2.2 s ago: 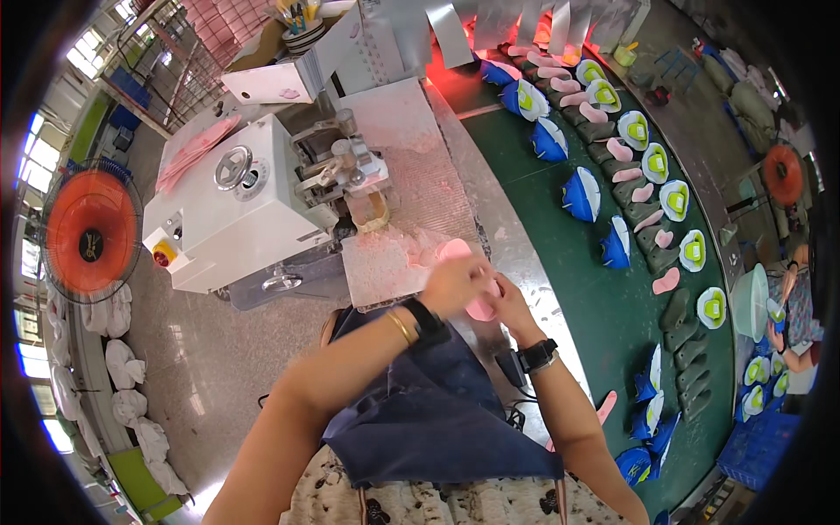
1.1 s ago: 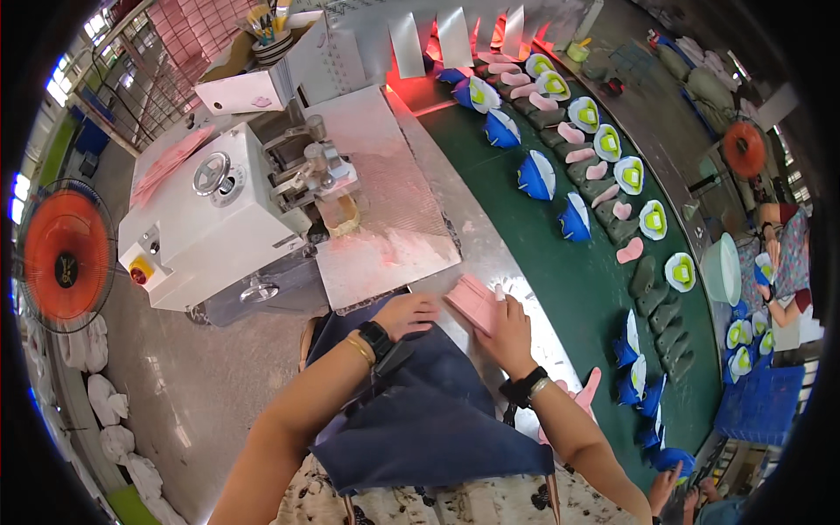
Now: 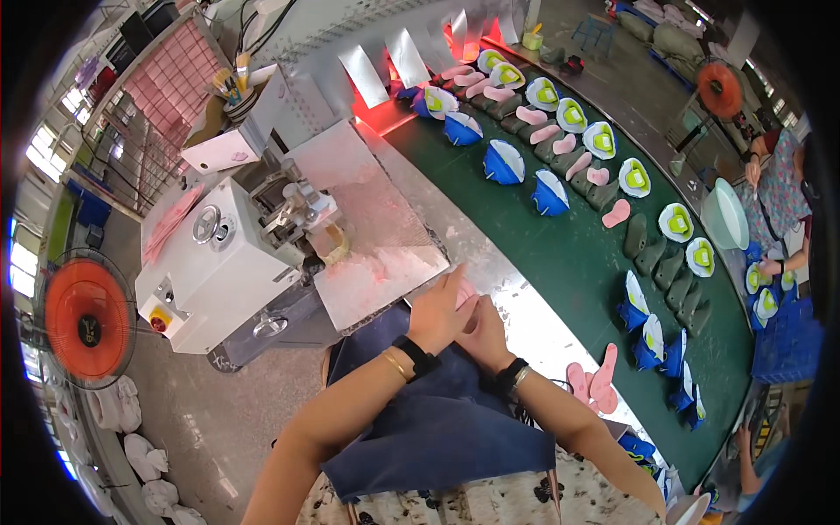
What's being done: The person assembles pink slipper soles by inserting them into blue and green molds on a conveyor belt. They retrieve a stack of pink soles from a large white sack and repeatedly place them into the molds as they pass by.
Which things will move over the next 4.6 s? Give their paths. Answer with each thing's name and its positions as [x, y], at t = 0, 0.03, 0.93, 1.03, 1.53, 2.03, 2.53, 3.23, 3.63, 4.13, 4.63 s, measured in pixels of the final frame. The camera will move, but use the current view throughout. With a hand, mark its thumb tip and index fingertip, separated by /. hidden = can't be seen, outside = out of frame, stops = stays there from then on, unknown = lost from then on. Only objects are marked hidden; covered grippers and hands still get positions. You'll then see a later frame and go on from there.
small stack of pink insoles: [466, 299] [465, 302] [406, 316] [376, 310] [279, 248] [294, 172] [152, 340] [124, 462] [106, 470] [78, 421] [63, 395]
left hand: [474, 301]/[460, 266] [471, 300]/[458, 265] [392, 312]/[395, 285] [363, 300]/[367, 273] [267, 242]/[284, 232] [289, 163]/[303, 153] [147, 361]/[120, 302] [121, 463]/[124, 455] [102, 473]/[106, 474] [75, 422]/[78, 417] [97, 452]/[99, 450]
right hand: [448, 326]/[469, 303] [449, 327]/[470, 304] [404, 334]/[402, 310] [376, 331]/[375, 307] [294, 283]/[314, 259] [308, 214]/[324, 193] [180, 371]/[179, 315] [126, 465]/[127, 455] [104, 464]/[107, 461] [76, 418]/[80, 416] [62, 393]/[66, 394]

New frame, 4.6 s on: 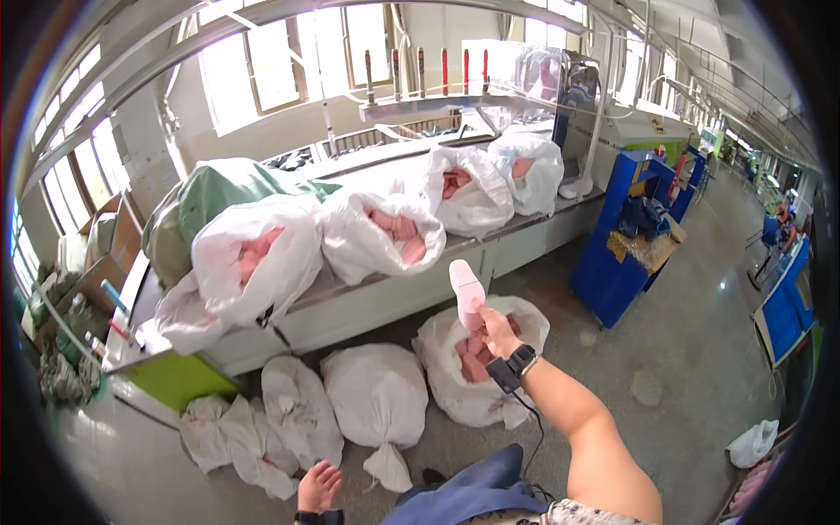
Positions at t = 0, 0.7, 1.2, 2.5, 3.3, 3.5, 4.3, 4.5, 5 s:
thin bundle of pink insoles: hidden [251, 260] [253, 274] [243, 310] [248, 298] [251, 301] [249, 301] [246, 299] [239, 296]
banded bundle of pink insoles: hidden hidden hidden [271, 265] [263, 263] [264, 265] [265, 264] [270, 265] [247, 259]
left hand: [316, 466]/[326, 463] [282, 381]/[279, 380] [244, 280]/[246, 283] [233, 301]/[242, 305] [244, 293]/[251, 289] [247, 295]/[253, 292] [245, 295]/[252, 290] [241, 291]/[249, 289] [228, 289]/[240, 287]
right hand: [476, 302]/[472, 311] [449, 193]/[449, 193] [258, 260]/[259, 261] [284, 258]/[278, 249] [277, 273]/[263, 263] [279, 274]/[267, 260] [267, 269]/[268, 251] [282, 266]/[276, 251] [249, 259]/[255, 233]

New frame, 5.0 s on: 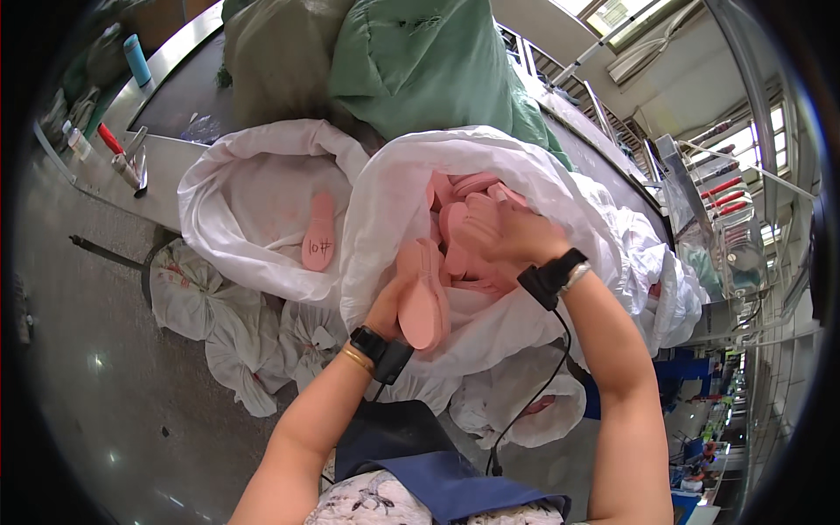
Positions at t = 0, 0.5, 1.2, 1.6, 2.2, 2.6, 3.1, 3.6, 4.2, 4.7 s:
thin bundle of pink insoles: [423, 294] [436, 311] [426, 313] [378, 311] [338, 332] hidden hidden hidden hidden hidden
banded bundle of pink insoles: [470, 236] [391, 321] [385, 326] hidden hidden hidden hidden hidden hidden hidden
thick bundle of pink insoles: hidden [486, 254] [473, 275] [358, 370] [312, 390] hidden hidden hidden hidden hidden
uneven stack of pink insoles: hidden hidden hidden [455, 236] [459, 237] [457, 234] [463, 235] [517, 417] hidden hidden
left hand: [409, 271]/[427, 271] [363, 295]/[404, 282] [352, 313]/[400, 295] [340, 346]/[362, 328] [312, 349]/[336, 338] unknown
right hand: [484, 254]/[508, 201] [485, 253]/[496, 247] [482, 318]/[500, 249] [390, 348]/[410, 296] [475, 245]/[464, 262] [488, 242]/[473, 262] [479, 221]/[468, 234] [533, 447]/[501, 418] unknown

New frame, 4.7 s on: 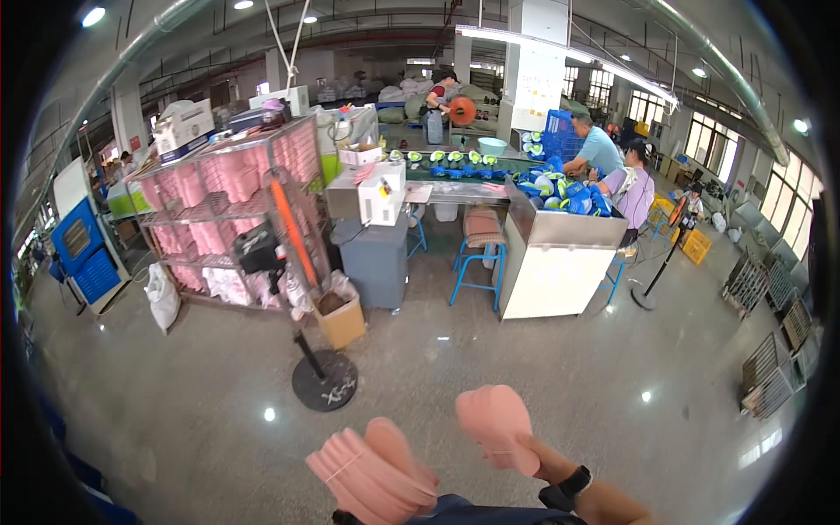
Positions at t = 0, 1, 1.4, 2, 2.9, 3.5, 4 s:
thin bundle of pink insoles: hidden [427, 188] [421, 175] [418, 193] [430, 170] stops
uneven stack of pink insoles: [497, 427] [457, 180] [453, 182] [451, 191] [446, 182] [435, 177] [437, 184]
right hand: [522, 435]/[494, 436] [457, 174]/[458, 177] [450, 176]/[453, 177] [449, 181]/[450, 186] [448, 164]/[442, 171] [442, 167]/[437, 174] [443, 172]/[434, 176]

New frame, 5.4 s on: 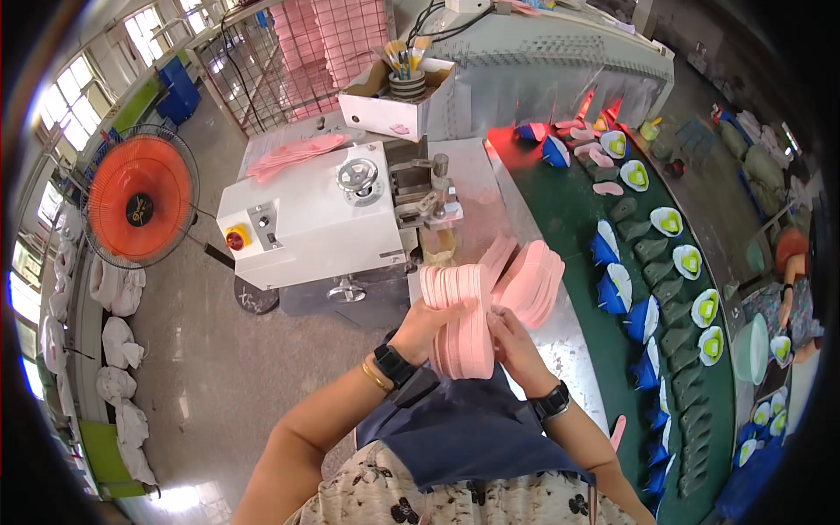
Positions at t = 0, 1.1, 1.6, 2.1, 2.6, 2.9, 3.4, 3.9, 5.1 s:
thick bundle of pink insoles: [458, 320] [443, 353] [428, 349] [414, 348] [406, 354] [409, 354] [387, 347] [445, 316] [410, 345]
pink insole: hidden hidden hidden [447, 338] [459, 222] [465, 229] [603, 213] [650, 203] [621, 191]
left hand: [466, 305]/[469, 292] [444, 336]/[453, 330] [436, 334]/[440, 325] [401, 332]/[422, 327] [383, 338]/[410, 333] [390, 336]/[415, 332] [362, 326]/[387, 317] [420, 291]/[444, 297] [409, 328]/[423, 319]
right hand: [491, 316]/[480, 310] [492, 371]/[508, 337] [449, 359]/[465, 323] [450, 331]/[454, 319] [468, 230]/[476, 222] [480, 219]/[487, 214] [591, 225]/[590, 220] [637, 204]/[639, 211] [444, 302]/[449, 297]

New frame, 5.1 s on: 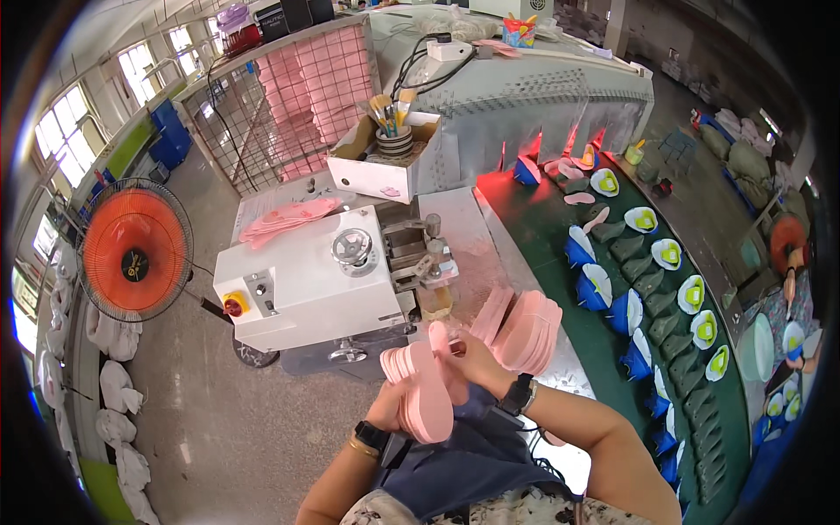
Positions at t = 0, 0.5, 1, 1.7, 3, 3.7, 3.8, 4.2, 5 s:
thick bundle of pink insoles: [419, 390] [412, 400] [417, 425] [435, 405] [427, 406] [424, 424] [428, 422] [418, 406] [447, 407]
pink insole: [446, 360] [451, 265] [466, 232] [620, 228] stops
pink insole: hidden hidden hidden hidden [476, 320] [478, 242] [499, 230] [643, 254] [655, 247]
left hand: [416, 376]/[427, 365] [397, 381]/[420, 378] [405, 409]/[426, 403] [425, 389]/[438, 389] [425, 389]/[438, 386] [414, 406]/[435, 406] [418, 404]/[439, 405] [405, 399]/[421, 404] [454, 393]/[457, 380]
right hand: [445, 347]/[448, 341] [463, 277]/[472, 258] [463, 248]/[462, 249] [574, 231]/[575, 227] [479, 308]/[481, 294] [471, 257]/[472, 261] [487, 240]/[484, 246] [620, 258]/[621, 259] [493, 393]/[489, 390]

